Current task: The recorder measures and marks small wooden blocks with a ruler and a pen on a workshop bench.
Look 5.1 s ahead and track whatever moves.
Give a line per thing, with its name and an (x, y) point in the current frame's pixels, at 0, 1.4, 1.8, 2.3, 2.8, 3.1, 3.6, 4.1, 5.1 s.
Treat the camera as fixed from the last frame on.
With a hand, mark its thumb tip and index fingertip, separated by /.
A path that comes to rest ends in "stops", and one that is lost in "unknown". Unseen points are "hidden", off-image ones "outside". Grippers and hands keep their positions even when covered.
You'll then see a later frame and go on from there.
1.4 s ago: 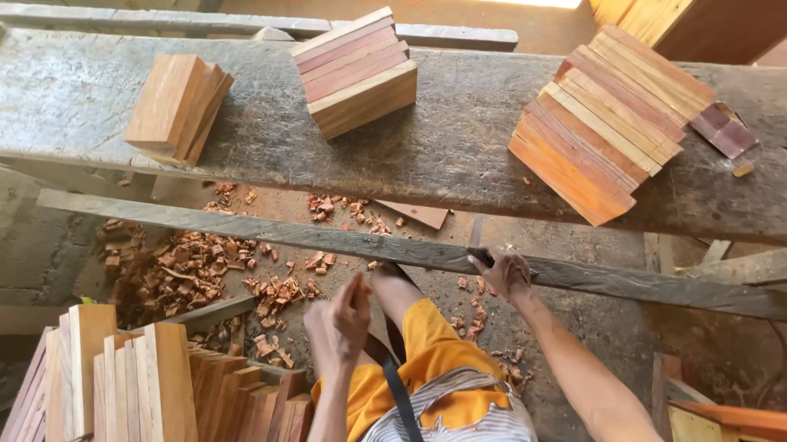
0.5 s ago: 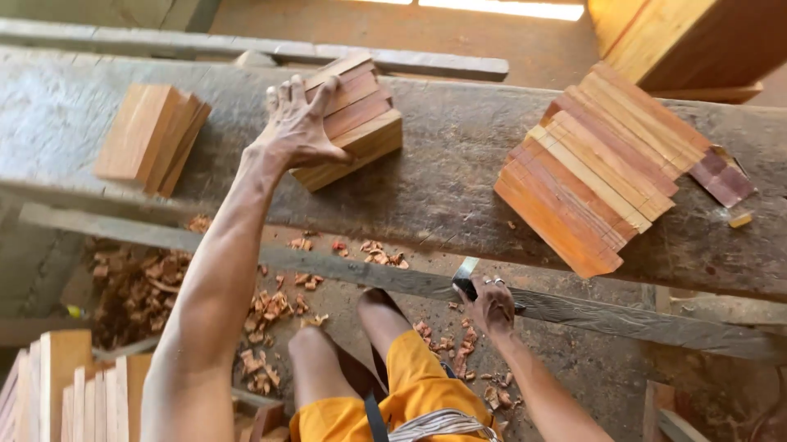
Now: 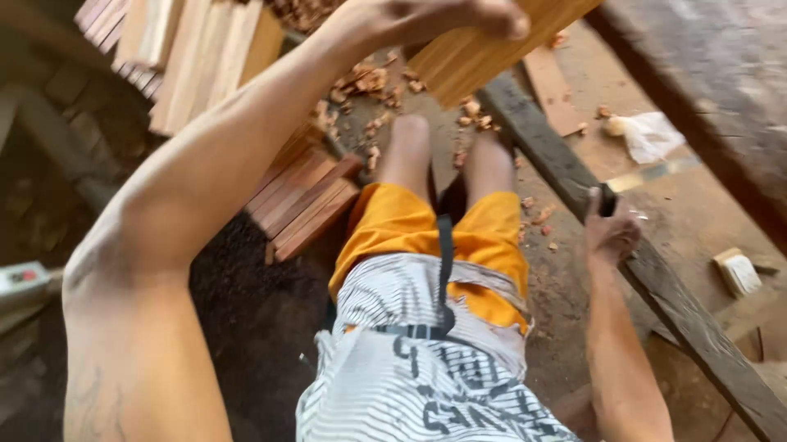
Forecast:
stack of reddish and tan wooden blocks: (492, 43) (292, 208) (254, 206) stops
pale yellow wooden block: hidden (242, 153) (242, 152) (239, 170) (221, 177) (210, 178) (220, 172) (213, 180) (206, 200)
metal try square with black handle: (612, 190) (626, 189) (632, 190) (635, 199) (345, 186) (354, 174) (407, 185) (417, 163) (215, 196)
left hand: (480, 54)/outside (238, 186)/(229, 158) (226, 179)/(215, 155) (249, 189)/(228, 163) (289, 257)/(249, 170) (271, 248)/(244, 183) (287, 220)/(263, 195) (235, 223)/(197, 179) (210, 245)/(220, 223)
right hand: (592, 191)/(609, 208) (608, 196)/(624, 208) (612, 195)/(629, 204) (611, 205)/(627, 214) (323, 207)/(348, 205) (331, 189)/(353, 201) (388, 198)/(407, 211) (412, 174)/(420, 186) (255, 208)/(270, 176)

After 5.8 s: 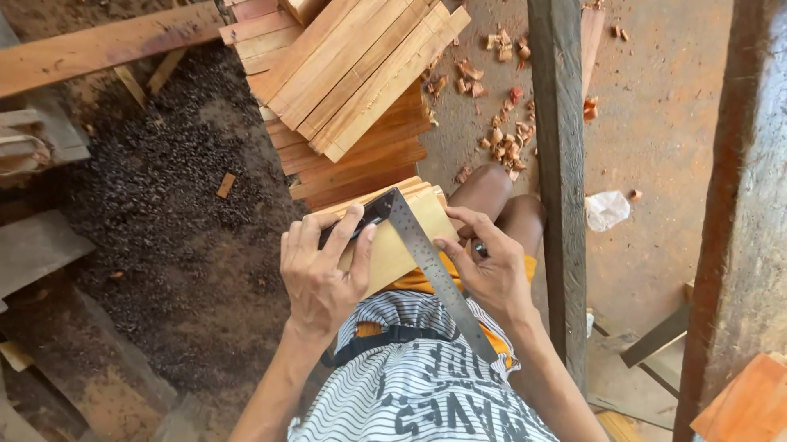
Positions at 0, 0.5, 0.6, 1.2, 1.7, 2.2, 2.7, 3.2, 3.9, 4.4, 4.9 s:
metal try square with black handle: (401, 214) (410, 216) (414, 218) (420, 220) (422, 223) (419, 222) (414, 219) (570, 298) (422, 243) (426, 237) (421, 236)
clear pen with black cap: (481, 250) (535, 270) (519, 293) (483, 282) (484, 283) (484, 278) (561, 340) (581, 362) (467, 261) (465, 254) (459, 254)
left hand: (372, 228)/(357, 203) (380, 238)/(366, 210) (382, 240)/(369, 212) (389, 246)/(376, 214) (391, 247)/(379, 216) (388, 245)/(377, 218) (388, 252)/(370, 231) (409, 294)/(410, 258) (433, 301)/(415, 234) (425, 282)/(433, 243) (417, 280)/(428, 241)
right hand: (441, 240)/(451, 208) (574, 284)/(526, 239) (520, 282)/(507, 258) (458, 263)/(472, 250) (455, 263)/(468, 250) (456, 265)/(462, 244) (520, 302)/(504, 301) (543, 316)/(538, 297) (433, 272)/(424, 276) (439, 258)/(423, 258) (436, 259)/(418, 255)

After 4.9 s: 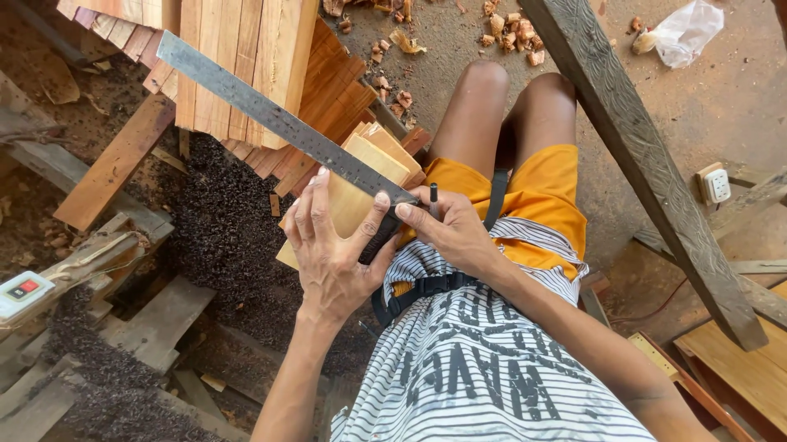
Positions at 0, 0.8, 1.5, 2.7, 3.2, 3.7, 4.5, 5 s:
pale yellow wooden block: (348, 203) (340, 210) (359, 195) (356, 219) (357, 221) (358, 222) (360, 217) (337, 212)
metal try square with black handle: (385, 190) (376, 191) (489, 184) (378, 211) (379, 213) (377, 214) (379, 214) (509, 137)
clear pen with black cap: (434, 198) (434, 202) hidden (437, 221) (439, 223) (437, 222) (497, 240) hidden
left hand: (394, 235)/(386, 193) (390, 239)/(384, 198) (379, 244)/(355, 190) (387, 256)/(385, 223) (390, 259)/(387, 224) (391, 259)/(386, 224) (387, 258)/(380, 220) (338, 233)/(327, 210)
right hand: (407, 209)/(393, 210) (405, 201)/(401, 191) (484, 209)/(488, 215) (405, 240)/(392, 227) (405, 243)/(395, 235) (406, 240)/(396, 239) (464, 217)/(458, 217) (517, 164)/(512, 159)

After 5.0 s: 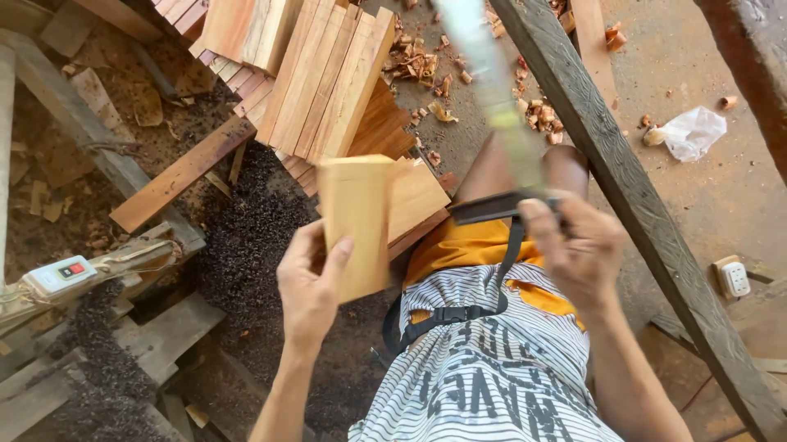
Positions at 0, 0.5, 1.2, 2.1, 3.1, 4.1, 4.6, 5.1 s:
pale yellow wooden block: (357, 227) (385, 219) (355, 211) (358, 221) (356, 225) (377, 194) (361, 202) (355, 192)
metal try square with black handle: (526, 182) (552, 206) (370, 176) (376, 178) (376, 180) (559, 249) (407, 204) (396, 193)
clear pen with black cap: hidden hidden (449, 221) (441, 210) (436, 216) (578, 308) (454, 225) (442, 216)
left hand: (355, 247)/(346, 224) (413, 270)/(439, 264) (330, 194)/(320, 172) (355, 208)/(337, 175) (355, 209)/(338, 176) (359, 227)/(352, 193) (411, 260)/(390, 194) (400, 237)/(400, 199)
right hand: (531, 206)/(527, 201) (542, 223)/(553, 203) (419, 213)/(425, 211) (436, 201)/(438, 189) (424, 211)/(418, 193) (526, 275)/(529, 251) (416, 238)/(407, 231) (406, 215)/(396, 214)

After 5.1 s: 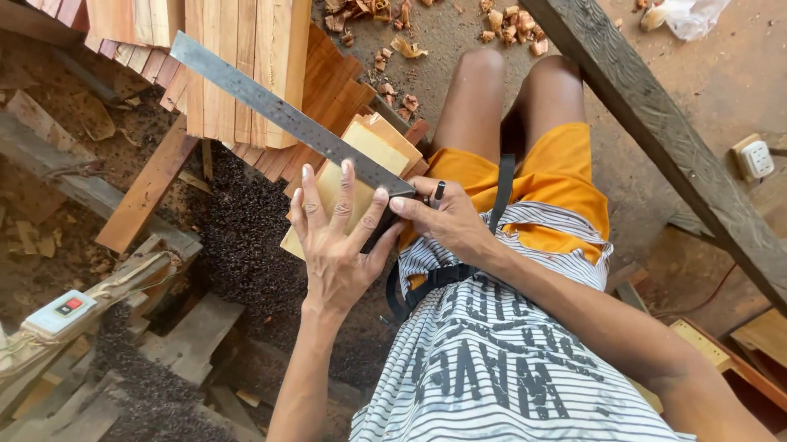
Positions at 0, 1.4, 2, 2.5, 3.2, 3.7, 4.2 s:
pale yellow wooden block: (347, 188) (344, 196) (345, 198) (345, 196) (358, 195) (339, 204) (341, 201)
metal try square with black handle: (384, 180) (384, 182) (386, 186) (389, 182) (507, 166) (413, 241) (358, 185)
clear pen with black cap: (438, 194) (433, 198) (462, 186) (421, 171) (547, 192) (490, 248) (408, 146)
left hand: (398, 224)/(387, 187) (399, 226)/(384, 192) (399, 227)/(385, 195) (401, 227)/(388, 195) (358, 231)/(324, 178) (385, 265)/(354, 219) (325, 211)/(316, 192)
right hand: (399, 202)/(391, 202) (399, 201)/(395, 209) (463, 150)/(429, 155) (392, 163)/(385, 161) (508, 179)/(497, 156) (461, 242)/(447, 227) (378, 159)/(372, 156)

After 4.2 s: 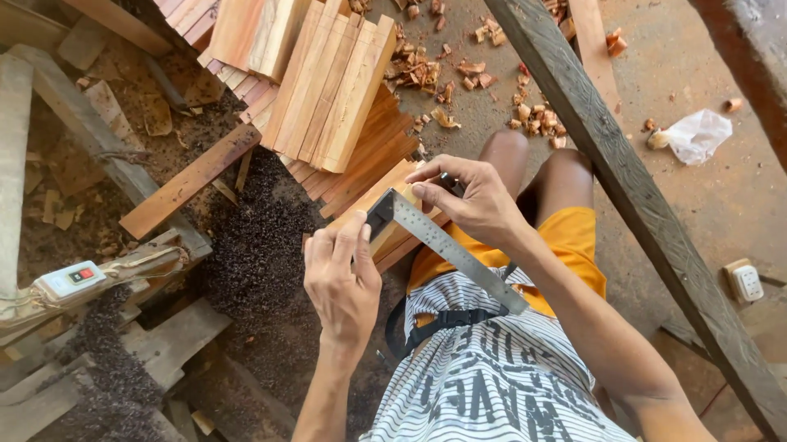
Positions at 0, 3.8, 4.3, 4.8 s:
pale yellow wooden block: (379, 221) hidden hidden (407, 226)
metal try square with black handle: (398, 209) hidden hidden (611, 242)

